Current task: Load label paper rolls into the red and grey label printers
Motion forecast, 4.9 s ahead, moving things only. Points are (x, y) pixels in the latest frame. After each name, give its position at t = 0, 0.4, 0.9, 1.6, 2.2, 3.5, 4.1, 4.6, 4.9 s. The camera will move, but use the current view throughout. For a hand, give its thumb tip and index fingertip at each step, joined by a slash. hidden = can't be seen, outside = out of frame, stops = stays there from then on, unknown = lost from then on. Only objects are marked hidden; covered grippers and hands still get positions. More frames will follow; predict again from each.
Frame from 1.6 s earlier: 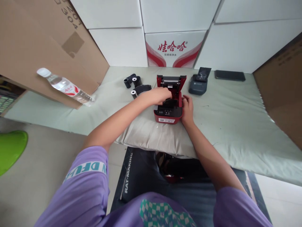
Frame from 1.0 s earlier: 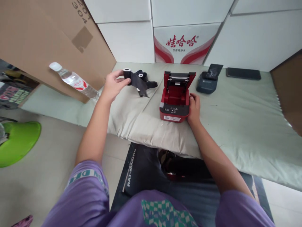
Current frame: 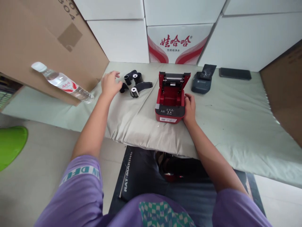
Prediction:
black label paper roll: (137, 78) (138, 77) (135, 60) (175, 98) (173, 98) (172, 104) (170, 107) hidden hidden
left hand: (122, 84)/(122, 76) (136, 80)/(136, 76) (128, 49)/(122, 38) (172, 101)/(177, 99) (172, 102)/(176, 102) (167, 102)/(166, 104) (165, 110)/(166, 111) (160, 93)/(161, 86) (161, 98)/(164, 89)
right hand: (186, 95)/(184, 95) (186, 95)/(184, 95) (186, 95)/(184, 95) (186, 95)/(184, 95) (186, 95)/(184, 95) (190, 88)/(187, 75) (190, 92)/(182, 94) (180, 99)/(181, 84) (180, 99)/(183, 85)

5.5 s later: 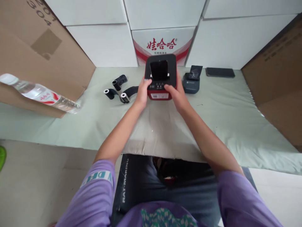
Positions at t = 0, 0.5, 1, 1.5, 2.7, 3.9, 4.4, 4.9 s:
red label printer: (160, 78) (162, 71) stops
grey label printer: (192, 83) (192, 83) (191, 82) (166, 110) (160, 116) stops
left hand: (151, 76)/(155, 76) (156, 64)/(157, 68) (164, 102)/(163, 94) (160, 101)/(161, 101) (149, 114)/(159, 106) (152, 115)/(161, 104) (156, 97)/(155, 104) (154, 99)/(156, 98)

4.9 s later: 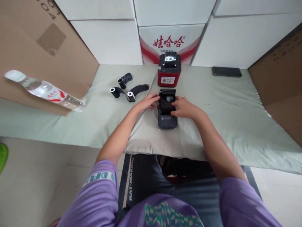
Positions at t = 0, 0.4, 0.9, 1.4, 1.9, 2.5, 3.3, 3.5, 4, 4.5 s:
black label paper roll: (167, 107) (165, 103) (172, 101) (172, 102) (173, 101) (168, 104) (168, 102) (168, 103) stops
left hand: (160, 98)/(162, 97) (160, 97)/(162, 97) (163, 101)/(163, 100) (161, 105)/(168, 105) (162, 104)/(168, 103) (169, 104)/(169, 102) (168, 105)/(170, 98) (169, 108)/(169, 101) (172, 106)/(172, 103) (171, 107)/(172, 102)
right hand: (170, 114)/(170, 111) (170, 111)/(167, 107) (172, 111)/(172, 105) (171, 113)/(170, 103) (171, 108)/(172, 102) (173, 110)/(169, 101) (171, 108)/(174, 95) stops

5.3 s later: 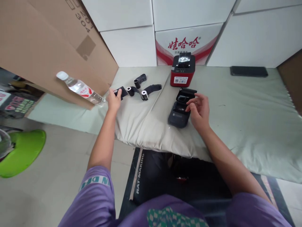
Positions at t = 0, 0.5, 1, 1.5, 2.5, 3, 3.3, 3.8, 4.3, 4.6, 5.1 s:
black label paper roll: (131, 91) (131, 91) (131, 91) (131, 91) (184, 103) (181, 96) (182, 105) (182, 108) (181, 108) hidden hidden
black label paper roll: (119, 93) (120, 98) (121, 99) stops
left hand: (119, 90)/(116, 92) (122, 97)/(118, 92) (125, 99)/(121, 97) (132, 93)/(131, 90) (181, 96)/(177, 104) (179, 95)/(179, 88) (180, 97)/(180, 97) (179, 110)/(184, 106) (180, 108)/(182, 109) (178, 115)/(179, 111) (175, 102)/(175, 100)
right hand: (190, 103)/(193, 95) (200, 99)/(202, 94) (201, 98)/(203, 93) (202, 98)/(203, 93) (181, 111)/(183, 105) (187, 104)/(194, 98) (193, 103)/(195, 98) (206, 94)/(203, 93) (196, 95)/(195, 93) (189, 99)/(187, 101) (180, 108)/(177, 103)

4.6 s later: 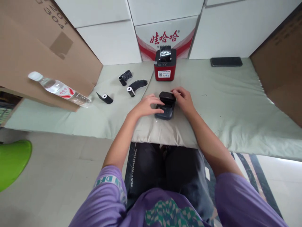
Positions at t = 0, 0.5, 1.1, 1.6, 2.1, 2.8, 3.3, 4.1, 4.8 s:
red label printer: (165, 65) (165, 65) (165, 65) (165, 65) (165, 65) (165, 65) (166, 72) (162, 101) (164, 102)
grey label printer: (165, 107) (165, 108) (165, 107) (165, 104) (183, 78) (190, 71) stops
left hand: (164, 107)/(165, 104) (160, 95)/(161, 94) (157, 104)/(160, 103) (158, 99)/(161, 99) (159, 104)/(161, 99) (153, 75)/(152, 72) unknown
right hand: (172, 91)/(172, 94) (166, 101)/(163, 96) (173, 95)/(173, 101) (161, 110)/(174, 88) (175, 85)/(200, 66) (177, 62)/(179, 57) (174, 75)/(176, 67) (180, 95)/(182, 85) (182, 85)/(182, 84)

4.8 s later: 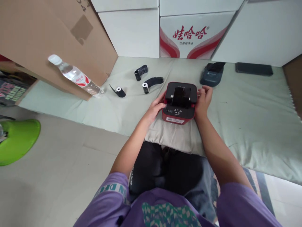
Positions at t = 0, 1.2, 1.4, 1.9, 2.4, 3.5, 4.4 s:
black label paper roll: hidden (181, 96) (179, 96) (121, 78) (114, 79) (130, 83) (130, 83)
left hand: (166, 105)/(169, 91) (177, 93)/(178, 91) (175, 100)/(179, 98) (133, 83)/(124, 76) (116, 69)/(116, 76) (137, 81)/(127, 81) (128, 78)/(124, 79)

